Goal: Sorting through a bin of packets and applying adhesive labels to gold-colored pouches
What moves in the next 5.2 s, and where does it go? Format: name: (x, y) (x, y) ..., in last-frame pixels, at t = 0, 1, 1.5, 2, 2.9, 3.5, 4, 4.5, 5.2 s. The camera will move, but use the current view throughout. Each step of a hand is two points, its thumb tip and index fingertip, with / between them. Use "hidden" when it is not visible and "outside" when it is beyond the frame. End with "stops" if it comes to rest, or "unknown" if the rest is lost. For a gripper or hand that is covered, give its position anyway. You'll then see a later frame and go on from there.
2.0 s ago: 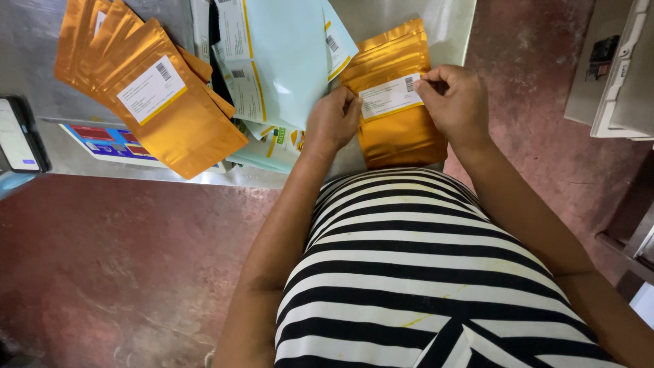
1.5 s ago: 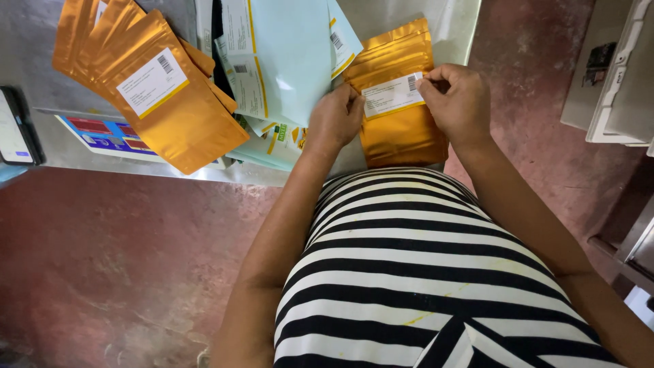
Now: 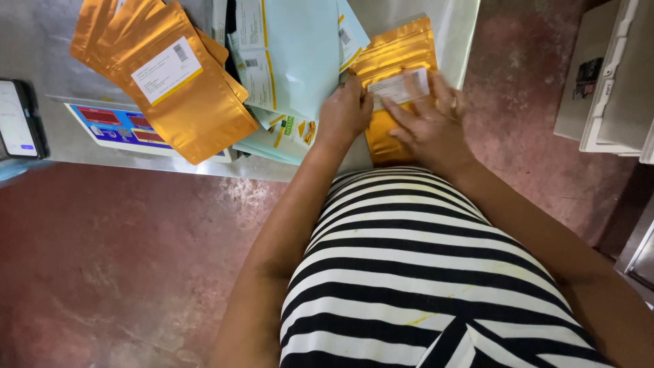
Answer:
left hand: (373, 94)/(360, 95) (373, 92)/(359, 87) (370, 93)/(358, 83) (361, 86)/(356, 78) (354, 90)/(357, 77) (354, 90)/(357, 78) (356, 87)/(359, 79) (367, 85)/(357, 76) (354, 96)/(357, 69)
right hand: (391, 130)/(386, 99) (399, 114)/(413, 76) (393, 113)/(378, 85) (392, 117)/(379, 93) (400, 120)/(372, 98) (397, 121)/(374, 116) (435, 101)/(425, 95) (426, 76)/(432, 77) (426, 76)/(433, 77)

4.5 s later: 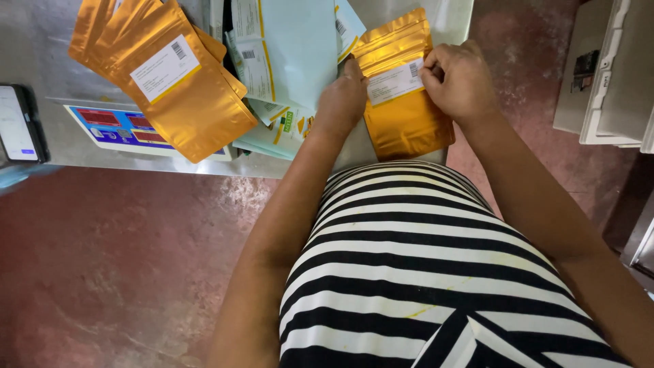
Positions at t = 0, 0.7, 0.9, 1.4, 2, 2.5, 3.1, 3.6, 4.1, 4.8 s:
gold foil pouch: (399, 87) (399, 89) (399, 88) (401, 87) (403, 87) (398, 85) (399, 89) (401, 88) (404, 87) (415, 95)
white barcode label: (395, 82) (398, 85) (396, 85) (398, 84) (400, 84) (396, 83) (397, 88) (401, 87) (407, 85) (412, 86)
left hand: (365, 81)/(355, 73) (353, 93)/(356, 66) (352, 109)/(352, 74) (360, 94)/(357, 85) (376, 103)/(361, 75) (376, 101)/(362, 78) (368, 96)/(360, 68) (369, 97)/(379, 78) (386, 106)/(427, 61) (385, 132)/(384, 98)
right hand: (425, 70)/(430, 71) (424, 69)/(431, 70) (424, 70)/(432, 69) (425, 68)/(431, 69) (417, 77)/(428, 68) (387, 98)/(410, 93) (400, 99)/(409, 107) (417, 84)/(431, 70) (412, 98)/(437, 55) (440, 103)/(460, 86)

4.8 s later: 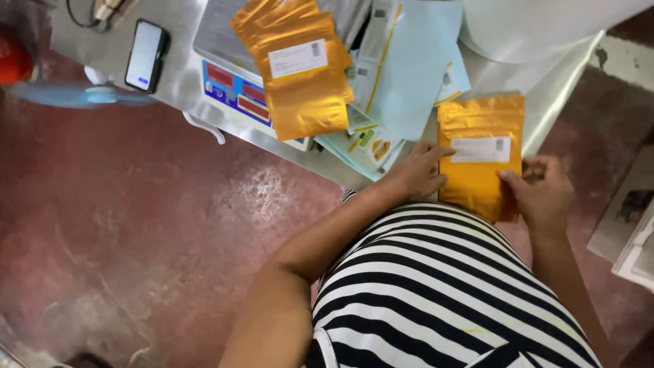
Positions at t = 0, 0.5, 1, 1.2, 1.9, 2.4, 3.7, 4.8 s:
gold foil pouch: (479, 158) (499, 162) (298, 36) (297, 66) stops
white barcode label: (480, 150) (499, 155) (295, 18) (290, 42) stops
white barcode label: hidden hidden hidden hidden hidden hidden (399, 102) (400, 130)
pale blue label backing sheet: (411, 63) (411, 63) (411, 63) (411, 63) (421, 87) (418, 132) (477, 143) (398, 85)
left hand: (444, 179)/(453, 150) (458, 175)/(455, 141) (270, 50)/(247, 18) (323, 122)/(316, 89) (397, 158)/(402, 147) (363, 182)/(357, 182) (360, 111)/(359, 108) (383, 142)/(377, 142)
right hand: (504, 172)/(527, 164) (537, 179)/(536, 183) (523, 168)/(514, 162) (520, 168)/(510, 164) (495, 163)/(479, 160) (478, 118)/(499, 103) (519, 132)/(520, 120) (474, 82)/(489, 71)

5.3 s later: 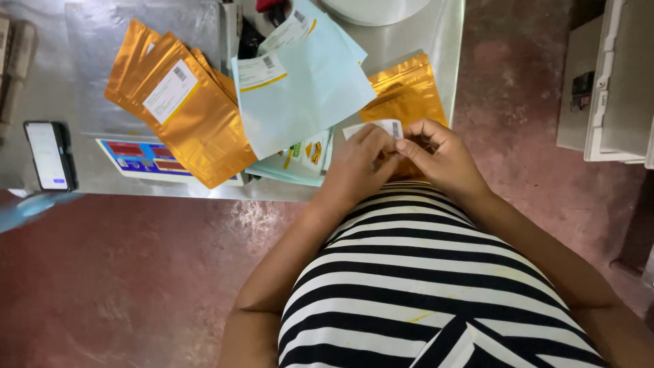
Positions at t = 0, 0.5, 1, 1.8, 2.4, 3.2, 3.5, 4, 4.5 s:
white barcode label: (374, 130) (407, 139) (410, 119) (402, 114) stops
left hand: (402, 158)/(388, 151) (381, 146)/(373, 142) (383, 127)/(375, 130) (374, 121)/(368, 131) (372, 120)/(365, 131) (373, 120)/(367, 129) (373, 122)/(368, 129) (374, 123)/(366, 124) (376, 124)/(365, 116)
right hand: (397, 140)/(398, 136) (431, 136)/(433, 137) (440, 111)/(440, 113) (430, 101)/(432, 111) (428, 102)/(431, 110) (426, 103)/(432, 110) (425, 106)/(433, 111) (418, 110)/(442, 105) (405, 144)/(412, 108)

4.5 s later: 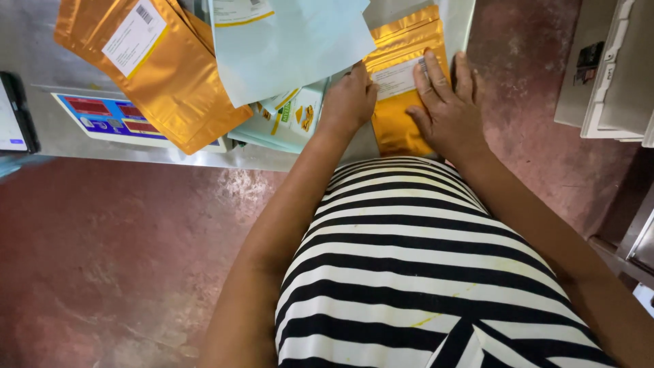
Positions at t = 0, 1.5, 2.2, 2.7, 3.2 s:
gold foil pouch: (407, 85) (407, 85) (411, 82) (413, 95) (431, 77)
white barcode label: (401, 78) (405, 76) (410, 71) (409, 80) (442, 62)
left hand: (375, 86)/(363, 77) (369, 114)/(389, 85) (378, 108)/(373, 80) (380, 108)/(369, 71) (382, 118)/(379, 102)
right hand: (407, 109)/(417, 67) (400, 113)/(450, 48) (417, 61)/(455, 10) (440, 66)/(457, 58) (487, 64)/(488, 86)

